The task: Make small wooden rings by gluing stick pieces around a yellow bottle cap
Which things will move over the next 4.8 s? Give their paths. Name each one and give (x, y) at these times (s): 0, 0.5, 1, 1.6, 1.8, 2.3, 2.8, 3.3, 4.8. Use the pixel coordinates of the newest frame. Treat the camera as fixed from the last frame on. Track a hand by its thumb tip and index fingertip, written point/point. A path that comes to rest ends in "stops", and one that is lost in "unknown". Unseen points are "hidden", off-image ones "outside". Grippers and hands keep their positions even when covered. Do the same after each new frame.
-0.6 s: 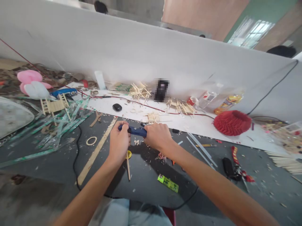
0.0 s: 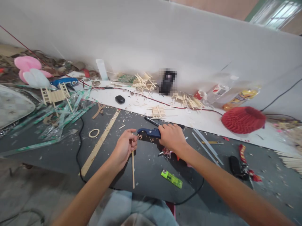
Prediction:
blue hand cutter: (152, 133) (155, 132) (150, 151) (148, 156) (147, 156) (145, 157) (143, 158) (143, 158) (146, 131)
thin wooden stick: (133, 164) (123, 166) (136, 143) (138, 143) (138, 142) (137, 142) (136, 142) (137, 143) (135, 157)
left hand: (136, 127)/(137, 127) (133, 137)/(132, 142) (137, 144)/(134, 153) (135, 147)/(135, 156) (136, 147)/(135, 157) (133, 148)/(135, 152) (132, 146)/(134, 151) (132, 148)/(132, 153) (141, 118)/(141, 118)
right hand: (158, 136)/(161, 131) (154, 138)/(156, 136) (147, 160)/(151, 166) (146, 165)/(150, 169) (143, 165)/(146, 171) (145, 171)/(147, 171) (142, 170)/(146, 171) (142, 170)/(146, 172) (152, 136)/(156, 133)

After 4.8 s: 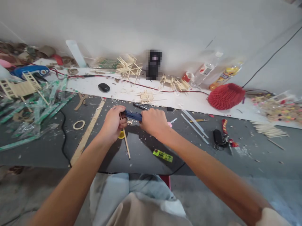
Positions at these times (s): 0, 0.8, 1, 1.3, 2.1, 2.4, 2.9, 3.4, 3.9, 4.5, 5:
blue hand cutter: (134, 116) (140, 117) (145, 109) (141, 123) (143, 170) (149, 170) (142, 156) (139, 141) (143, 138) (127, 113) (131, 113)
thin wooden stick: (126, 142) (113, 145) (111, 147) (117, 128) (127, 162) (139, 164) (128, 145) hidden hidden (110, 140) (116, 139)
left hand: (128, 102)/(129, 104) (114, 120)/(111, 119) (117, 121)/(110, 124) (116, 127)/(119, 124) (117, 173)/(119, 173) (130, 175)/(135, 180) (121, 154)/(124, 156) (132, 127)/(129, 124) (141, 123)/(140, 123) (121, 98)/(121, 99) (125, 101)/(125, 102)
right hand: (142, 121)/(145, 118) (144, 120)/(146, 113) (146, 115)/(148, 113) (135, 131)/(139, 136) (143, 182)/(146, 185) (151, 181)/(156, 187) (140, 167)/(147, 172) (146, 156)/(146, 154) (145, 146)/(150, 143) (134, 121)/(138, 116) (138, 121)/(140, 115)

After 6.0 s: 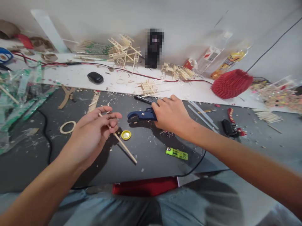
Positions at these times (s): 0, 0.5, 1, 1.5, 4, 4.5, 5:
blue hand cutter: (146, 115) (194, 104) (152, 143) (139, 149) hidden (154, 108) (170, 101)
thin wooden stick: (118, 139) (112, 154) (123, 137) (123, 131) (120, 149) (121, 141) (123, 140)
left hand: (113, 118)/(110, 109) (123, 125)/(120, 137) (124, 135)/(129, 156) (119, 138)/(121, 158) (132, 104)/(133, 106) (136, 110)/(136, 112) unknown
right hand: (155, 117)/(155, 112) (184, 106)/(185, 123) (140, 153)/(140, 157) (133, 160)/(139, 167) unknown

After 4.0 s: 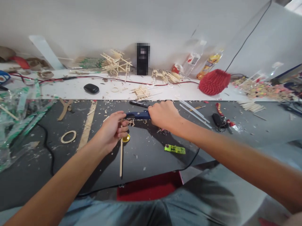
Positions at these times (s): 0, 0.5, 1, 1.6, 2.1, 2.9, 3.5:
blue hand cutter: hidden (148, 109) (162, 101) (147, 135) (145, 145) (143, 141) (143, 141)
thin wooden stick: (121, 151) (121, 144) (123, 141) (128, 132) (128, 133) (129, 128) (131, 128)
left hand: (128, 108)/(129, 110) (132, 113)/(133, 115) unknown

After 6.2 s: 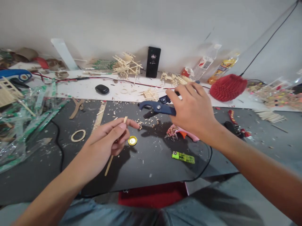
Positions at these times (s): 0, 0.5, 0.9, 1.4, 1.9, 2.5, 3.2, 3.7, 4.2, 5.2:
blue hand cutter: (160, 107) (149, 134) (148, 140) (146, 142) (144, 142) (139, 141) (135, 114) (144, 118) (150, 119) (160, 127)
thin wooden stick: (115, 149) (130, 126) (134, 126) (134, 127) (133, 126) (130, 130) (120, 150) (125, 146) (122, 148) (115, 155)
left hand: (130, 122)/(135, 128) (130, 128)/(128, 148) (129, 134)/(129, 151) (131, 135)/(127, 155) (131, 134)/(131, 151) (129, 134)/(129, 131) (133, 89)/(132, 93) (139, 104)/(137, 105) (137, 112)/(138, 114) (134, 120)/(132, 135)
right hand: (172, 110)/(166, 96) (144, 147)/(150, 152) (148, 152)/(152, 155) (147, 154)/(151, 155) (141, 154)/(149, 159) (148, 157)/(148, 154) (150, 127)/(147, 124) (152, 125)/(155, 120) (158, 122)/(160, 116) (152, 144)/(157, 151)

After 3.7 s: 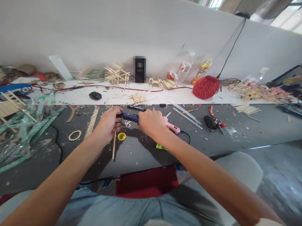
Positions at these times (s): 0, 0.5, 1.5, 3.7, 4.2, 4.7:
blue hand cutter: (131, 117) (138, 118) (138, 121) (120, 106) (118, 104) hidden
thin wooden stick: (115, 141) (113, 144) (100, 139) (107, 135) (109, 129) (115, 146)
left hand: (124, 105)/(124, 106) (125, 113)/(127, 114) (114, 115)/(114, 127) (108, 86)/(110, 92) (109, 87)/(107, 87) (127, 113)/(127, 114)
right hand: (138, 123)/(141, 118) (144, 120)/(146, 116) (131, 133)/(135, 138) (137, 114)/(134, 113) unknown

